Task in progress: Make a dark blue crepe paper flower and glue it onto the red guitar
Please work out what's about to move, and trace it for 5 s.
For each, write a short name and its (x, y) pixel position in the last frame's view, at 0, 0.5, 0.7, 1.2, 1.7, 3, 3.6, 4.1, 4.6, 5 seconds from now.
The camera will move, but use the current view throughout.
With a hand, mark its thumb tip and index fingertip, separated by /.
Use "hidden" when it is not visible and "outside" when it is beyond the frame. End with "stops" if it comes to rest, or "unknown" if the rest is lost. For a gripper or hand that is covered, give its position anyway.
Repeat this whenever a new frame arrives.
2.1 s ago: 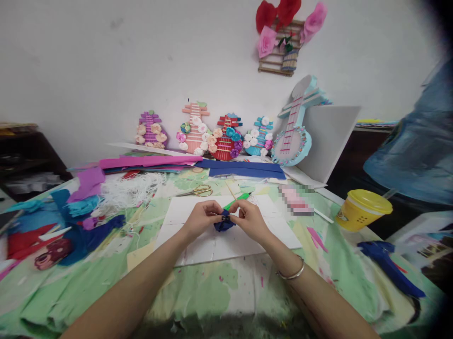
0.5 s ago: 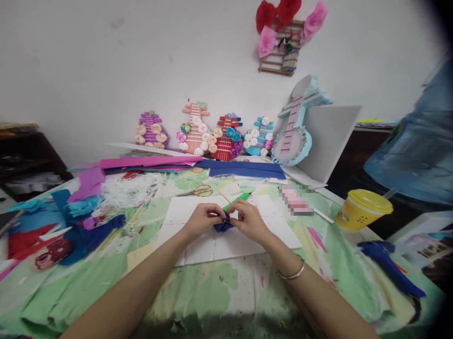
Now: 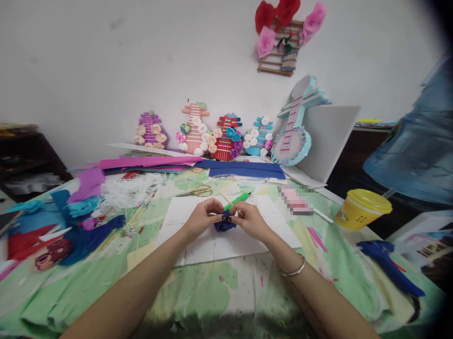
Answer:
left hand: (227, 218)/(223, 212) (228, 219)/(222, 211) (225, 218)/(221, 210) (224, 221)/(225, 213) (228, 218)/(224, 210) (226, 210)/(226, 209) (226, 215)/(225, 212) (220, 209)/(218, 216) (222, 207)/(221, 213) (224, 209)/(225, 209)
right hand: (230, 218)/(231, 218) (232, 222)/(231, 220) (230, 221)/(231, 220) (234, 219)/(233, 221) (232, 216)/(235, 219) (240, 210)/(237, 207) (242, 210)/(238, 211) (242, 209)/(237, 214) (241, 207)/(238, 213) (238, 208)/(239, 213)

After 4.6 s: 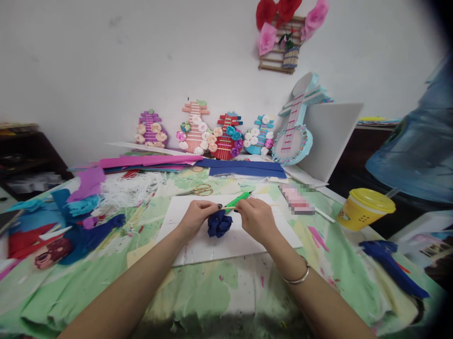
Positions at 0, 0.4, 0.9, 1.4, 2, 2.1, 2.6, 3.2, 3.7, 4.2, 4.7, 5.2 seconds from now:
left hand: (222, 206)/(221, 212) (225, 208)/(226, 209) (225, 210)/(226, 208) (226, 214)/(226, 208) (224, 219)/(226, 213) (225, 216)/(226, 212) (222, 217)/(227, 218) (222, 226)/(223, 224) (220, 224)/(221, 222) (216, 217)/(220, 217) (215, 217)/(219, 216) (216, 218)/(216, 217)
right hand: (241, 206)/(239, 212) (239, 208)/(240, 212) (240, 207)/(240, 212) (237, 207)/(240, 213) (235, 208)/(237, 213) (235, 207)/(237, 212) (232, 210)/(236, 215) (232, 212)/(233, 219) (230, 209)/(233, 210) (232, 208)/(239, 213) (229, 209)/(236, 214) (229, 211)/(234, 214)

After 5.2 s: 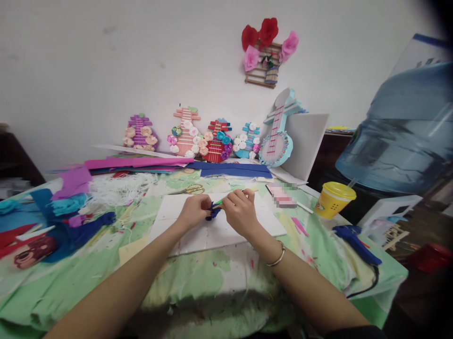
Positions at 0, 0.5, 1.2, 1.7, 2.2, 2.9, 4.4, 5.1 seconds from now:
dark blue crepe paper flower: (213, 212) (213, 206) (213, 207) (215, 210) (220, 219) (222, 217) (214, 215) (212, 213)
thin wooden stick: (221, 206) (221, 205) (223, 206) (238, 225) (249, 228) (250, 226) (234, 195) (233, 196)
left hand: (209, 212)/(209, 210) (208, 210)/(207, 210) (207, 210)/(207, 207) (209, 209)/(211, 209) (217, 217)/(216, 216) (221, 218)/(225, 218) (212, 216)/(213, 211) (211, 216)/(211, 211)
right hand: (221, 203)/(226, 207) (220, 203)/(225, 206) (224, 203)/(224, 202) (251, 190)/(249, 185) (222, 212)/(223, 212) (222, 208)/(227, 208) (230, 195)/(228, 199) (230, 195)/(227, 192)

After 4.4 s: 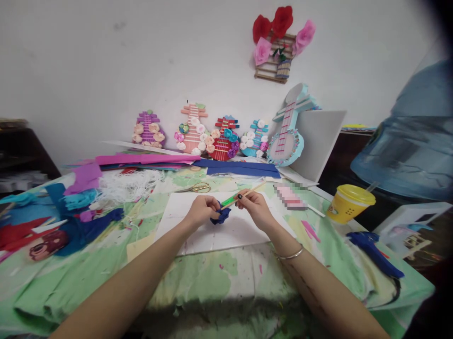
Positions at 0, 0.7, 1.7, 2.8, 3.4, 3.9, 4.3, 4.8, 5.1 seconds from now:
dark blue crepe paper flower: (221, 216) (219, 214) (220, 206) (214, 204) (221, 212) (223, 214) (229, 214) stops
thin wooden stick: (242, 196) (241, 197) (244, 193) (264, 181) (234, 183) (228, 185) (230, 187) (227, 188) (227, 190)
left hand: (219, 217)/(220, 211) (218, 216)/(217, 211) (224, 208)/(221, 206) (227, 202)/(222, 197) (233, 213)/(226, 205) (235, 218)/(233, 211) (230, 209)/(229, 208) (226, 212)/(223, 210) (225, 211)/(220, 210)
right hand: (239, 196)/(236, 200) (238, 196)/(235, 193) (243, 193)/(243, 190) (259, 187)/(261, 177) (236, 201)/(235, 199) (230, 208)/(233, 207) (233, 204)/(239, 205) (229, 211)/(235, 205) (230, 211)/(235, 203)

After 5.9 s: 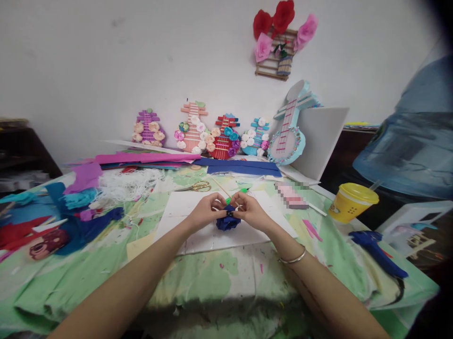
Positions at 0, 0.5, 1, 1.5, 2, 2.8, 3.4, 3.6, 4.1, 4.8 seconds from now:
dark blue crepe paper flower: (228, 219) (223, 216) (221, 216) (220, 212) (223, 216) stops
thin wooden stick: (226, 193) (232, 192) (231, 199) (231, 199) (232, 201) (233, 199) (234, 201) (233, 204) (230, 205) (234, 206)
left hand: (228, 214)/(227, 207) (227, 204)/(225, 205) (227, 203)/(227, 203) (221, 198)/(222, 203) (226, 200)/(225, 207) (224, 201)/(226, 198) (225, 203)/(227, 203) (224, 206)/(228, 207) (224, 208)/(226, 208) (225, 210)/(230, 209)
right hand: (233, 215)/(232, 205) (247, 199)/(239, 194) (250, 200)/(241, 201) (250, 197)/(238, 200) (241, 201)/(244, 206) (240, 198)/(243, 201) (239, 199)/(241, 202) (238, 200)/(242, 205) (232, 201)/(241, 206) (231, 202)/(240, 207)

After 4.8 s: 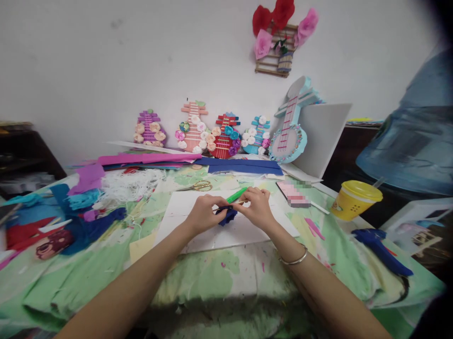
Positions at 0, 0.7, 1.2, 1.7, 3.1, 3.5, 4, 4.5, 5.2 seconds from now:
dark blue crepe paper flower: (226, 215) (227, 210) (226, 216) (226, 203) (230, 211) (229, 204) (227, 198) (227, 201) (226, 203)
thin wooden stick: (235, 205) (234, 204) (229, 209) (228, 180) (231, 179) (223, 180) (217, 175) (219, 178) (220, 180)
left hand: (226, 209)/(231, 208) (224, 208)/(230, 208) (222, 212)/(229, 214) (225, 207)/(223, 202) (226, 208)/(229, 205) (224, 203)/(227, 201) (224, 200)/(225, 196) (225, 201)/(224, 197) (225, 204)/(223, 200)
right hand: (232, 201)/(241, 206) (233, 202)/(240, 203) (230, 205)/(237, 207) (233, 204)/(230, 203) (233, 201)/(234, 208) (233, 206)/(230, 202) (228, 208)/(225, 208) (230, 209)/(229, 211) (227, 212)/(230, 214)

